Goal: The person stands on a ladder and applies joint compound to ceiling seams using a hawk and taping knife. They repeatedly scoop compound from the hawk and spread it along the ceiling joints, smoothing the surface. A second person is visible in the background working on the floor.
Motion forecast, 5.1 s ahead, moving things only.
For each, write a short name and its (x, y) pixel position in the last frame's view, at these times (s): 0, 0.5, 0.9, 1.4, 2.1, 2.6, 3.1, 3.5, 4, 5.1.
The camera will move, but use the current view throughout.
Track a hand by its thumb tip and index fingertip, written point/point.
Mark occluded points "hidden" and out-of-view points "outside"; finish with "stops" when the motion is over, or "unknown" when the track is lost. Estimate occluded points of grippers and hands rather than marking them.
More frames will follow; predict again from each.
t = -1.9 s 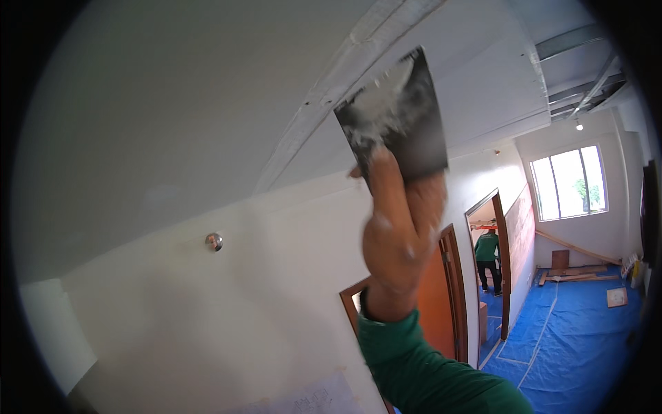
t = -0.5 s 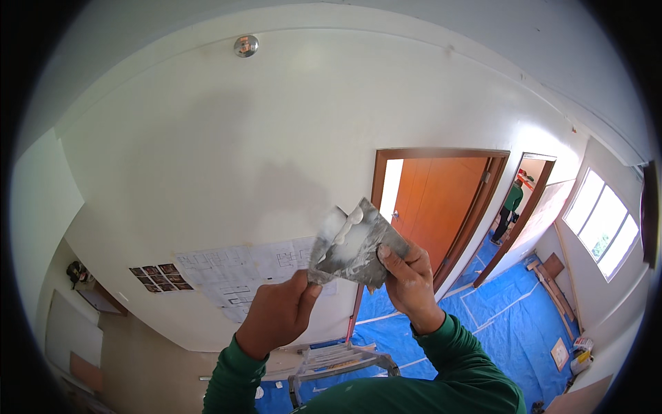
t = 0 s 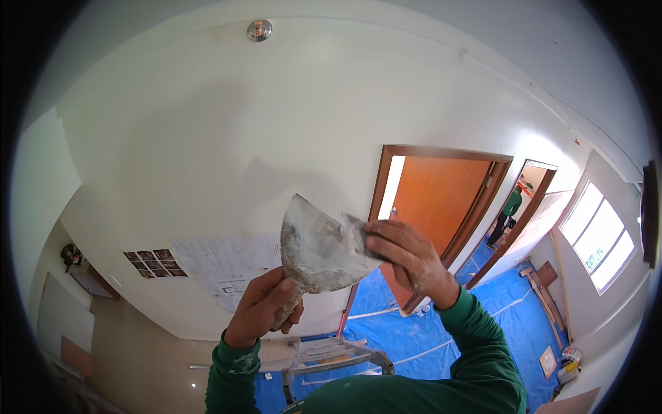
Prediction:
rectangular steel scraper blade: (358, 237) (377, 256) hidden hidden hidden hidden (548, 92) (350, 269) (379, 300) (380, 347)
wide putty knife with handle: (319, 254) (335, 250) hidden hidden hidden hidden (306, 318) (322, 289) (299, 321) (328, 379)
left hand: (287, 280)/(305, 287) (311, 285)/(308, 275) (313, 320)/(311, 321) (311, 316)/(310, 319) (308, 320)/(310, 324) (307, 324)/(311, 330) (297, 337)/(303, 343) (299, 313)/(314, 312) (300, 341)/(300, 339) (336, 393)/(326, 392)
right hand: (398, 246)/(370, 233) (401, 254)/(383, 250) unknown

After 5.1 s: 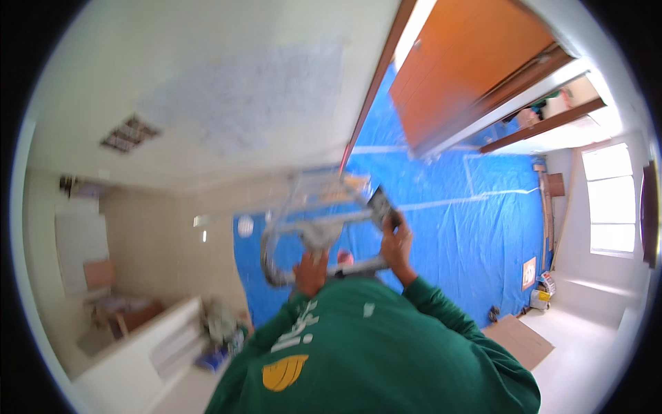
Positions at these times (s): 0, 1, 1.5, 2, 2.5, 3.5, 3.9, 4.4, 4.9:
rectangular steel scraper blade: (383, 207) (389, 110) hidden hidden hidden (287, 117) (272, 105) hidden hidden
left hand: (326, 256)/(317, 253) (347, 132)/(355, 125) (294, 141)/(299, 121) (289, 157)/(295, 137) (289, 159)/(290, 143) (274, 156)/(280, 146) (252, 104)/(237, 81) unknown
right hand: (384, 221)/(385, 214) (393, 137)/(384, 113) unknown

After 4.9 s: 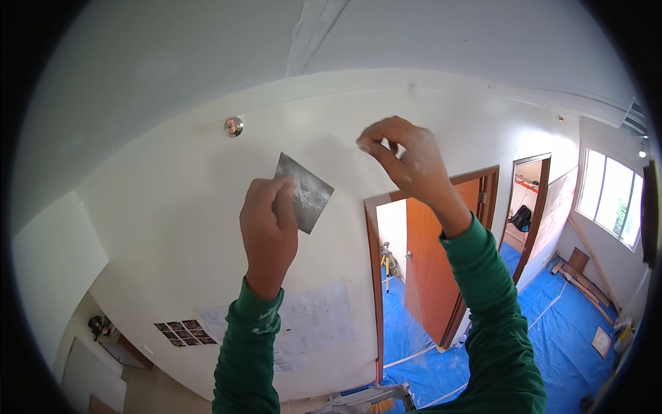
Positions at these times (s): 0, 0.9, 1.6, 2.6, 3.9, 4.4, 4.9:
rectangular steel scraper blade: (302, 193) (321, 104) (315, 99) (315, 96) (312, 96) stops
strip of white mesh joint tape: (381, 202) outside outside outside outside outside outside
left hand: (289, 187)/(290, 183) (321, 89)/(311, 93) (308, 76)/(300, 89) (310, 72)/(306, 87) (307, 74)/(295, 91) (306, 73)/(295, 89) (307, 68)/(294, 90)

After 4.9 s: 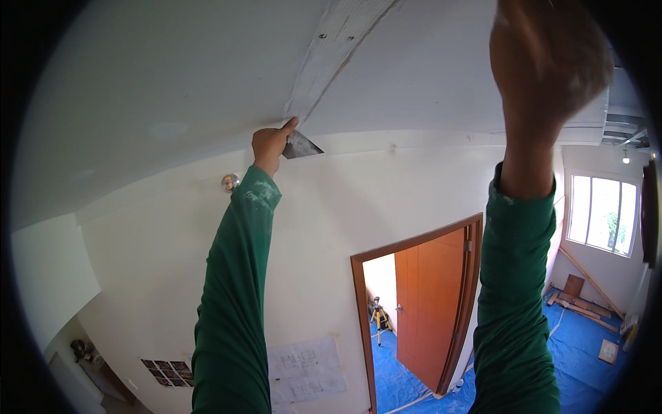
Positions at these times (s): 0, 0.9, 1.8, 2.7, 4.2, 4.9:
rectangular steel scraper blade: (300, 145) (299, 145) (298, 145) (297, 148) outside outside
strip of white mesh joint tape: (339, 36) (346, 30) (354, 3) (335, 31) (283, 127) (283, 127)
left hand: (298, 119)/(286, 140) (296, 120)/(286, 140) (294, 118)/(286, 140) (296, 120)/(285, 144) outside outside

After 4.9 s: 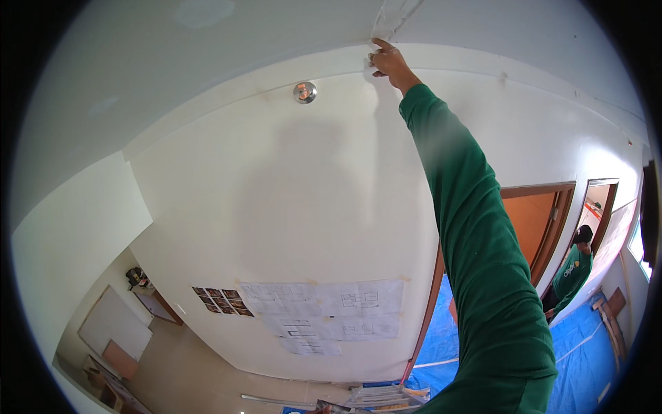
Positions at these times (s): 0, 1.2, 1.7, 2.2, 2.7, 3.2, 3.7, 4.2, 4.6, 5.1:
rectangular steel scraper blade: (332, 407) (331, 407) (331, 407) (331, 408) (331, 410) (332, 410) (327, 413) stops
right hand: (369, 56)/(372, 41) (364, 55)/(378, 43) (376, 40)/(380, 28) (378, 33)/(385, 24) (395, 46)/(402, 30) (415, 15)/(401, 8) (398, 318)/(392, 310) outside outside outside

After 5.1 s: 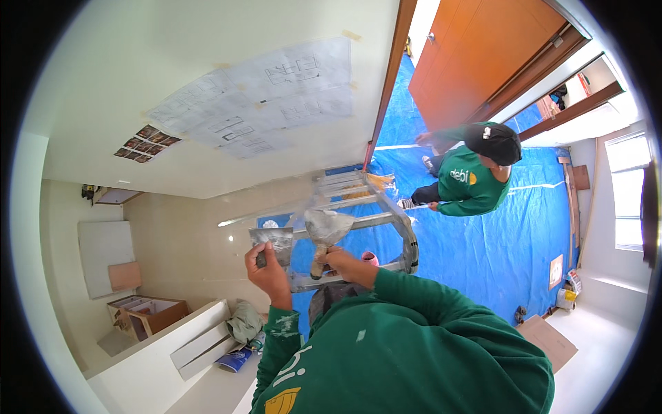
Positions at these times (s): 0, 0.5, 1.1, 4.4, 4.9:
wide putty knife with handle: (326, 231) (389, 214) (425, 183) hidden hidden
right hand: (316, 256)/(316, 256) (390, 253)/(391, 245) (390, 247)/(397, 244) unknown

